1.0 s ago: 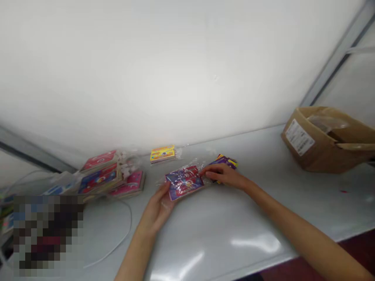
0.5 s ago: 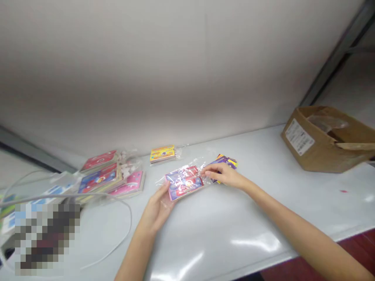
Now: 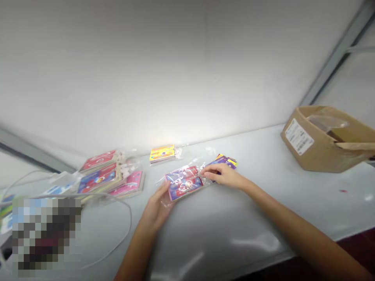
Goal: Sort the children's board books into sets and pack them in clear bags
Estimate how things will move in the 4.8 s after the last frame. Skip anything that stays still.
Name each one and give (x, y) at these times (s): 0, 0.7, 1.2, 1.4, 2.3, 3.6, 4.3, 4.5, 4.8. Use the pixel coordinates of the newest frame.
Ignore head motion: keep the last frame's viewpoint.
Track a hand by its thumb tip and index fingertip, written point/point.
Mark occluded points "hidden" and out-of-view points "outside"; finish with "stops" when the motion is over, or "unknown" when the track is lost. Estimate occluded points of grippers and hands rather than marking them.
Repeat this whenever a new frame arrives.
purple board book: (223, 162) (223, 162) (223, 162) (223, 162) (216, 170) (221, 169) stops
right hand: (204, 175)/(200, 176) (204, 176)/(199, 177) (204, 176)/(199, 178) (204, 176)/(199, 178) (215, 162)/(215, 156) (223, 155)/(222, 148) stops

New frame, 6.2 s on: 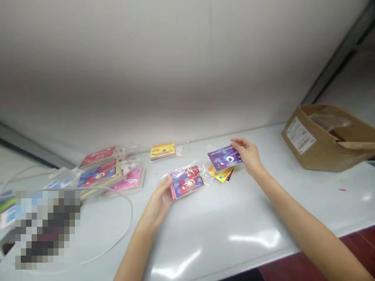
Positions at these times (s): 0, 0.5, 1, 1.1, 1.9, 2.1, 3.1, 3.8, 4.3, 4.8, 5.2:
purple board book: (225, 158) (213, 166) (210, 172) (212, 171) (216, 166) (216, 166) (200, 179) stops
left hand: (174, 176)/(181, 173) (174, 176)/(181, 174) (174, 176)/(180, 174) (174, 177)/(180, 174) (174, 177)/(180, 174) (173, 177)/(179, 176) (170, 176)/(174, 176) (170, 177)/(175, 174) (172, 176)/(176, 176) (172, 178)/(174, 179) (172, 177)/(175, 179)
right hand: (233, 144)/(230, 141) (218, 154)/(218, 151) (216, 157)/(213, 153) (217, 156)/(215, 153) (222, 151)/(220, 150) (221, 152)/(220, 150) (210, 164)/(206, 163) (211, 163)/(207, 164) stops

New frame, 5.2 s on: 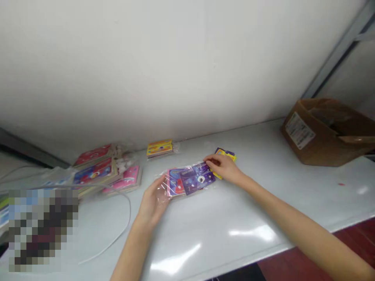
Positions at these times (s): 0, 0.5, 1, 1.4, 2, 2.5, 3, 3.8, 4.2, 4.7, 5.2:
purple board book: (197, 178) (198, 178) (197, 179) (185, 182) stops
yellow board book: (221, 172) (221, 172) (221, 172) (221, 172) (218, 166) (218, 165) (218, 166) (219, 165) (219, 165) (222, 163) (222, 161)
right hand: (207, 163)/(203, 164) (208, 163)/(203, 164) (208, 163)/(203, 165) (205, 168)/(200, 168) (217, 153)/(216, 148) (220, 156)/(217, 151) (217, 158)/(220, 151) unknown

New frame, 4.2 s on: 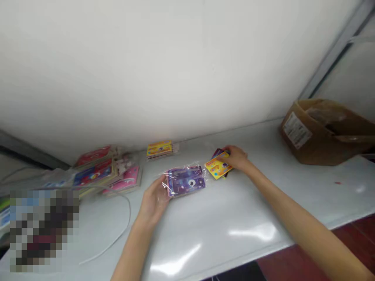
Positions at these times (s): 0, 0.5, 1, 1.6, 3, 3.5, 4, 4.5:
yellow board book: (219, 165) (221, 164) (221, 162) (220, 154) (210, 167) stops
right hand: (219, 157)/(222, 151) (221, 155)/(226, 152) (222, 149)/(224, 147) (226, 139)/(228, 140) (214, 150)/(214, 150) (213, 151)/(213, 152) stops

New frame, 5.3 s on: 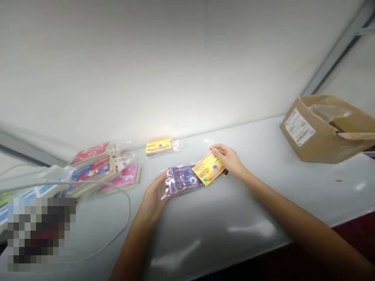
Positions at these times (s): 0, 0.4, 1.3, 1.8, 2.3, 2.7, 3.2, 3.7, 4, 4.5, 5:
yellow board book: (209, 169) (209, 169) (208, 171) (201, 181) (214, 165) (215, 162) (215, 164) (216, 161) (214, 163) (213, 162) (209, 162)
right hand: (212, 150)/(210, 151) (212, 151)/(210, 152) (211, 152)/(208, 153) (203, 162)/(200, 160) (217, 149)/(214, 148) (219, 145)/(216, 145) (218, 147)/(216, 147) (220, 145)/(219, 146) (218, 147)/(217, 146) (218, 146)/(217, 147) (215, 148)/(213, 149)

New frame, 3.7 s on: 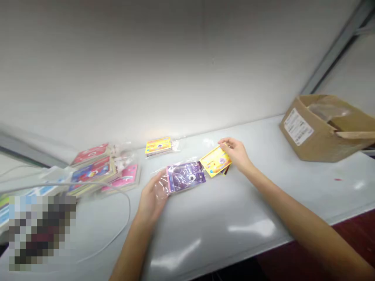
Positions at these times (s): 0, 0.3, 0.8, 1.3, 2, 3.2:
yellow board book: (216, 161) (214, 163) (212, 162) (208, 162) (203, 165) (182, 175)
right hand: (219, 145)/(218, 145) (217, 146)/(216, 146) (217, 146)/(216, 146) (214, 148)/(212, 148) (210, 152)/(213, 151) (202, 161)/(195, 161)

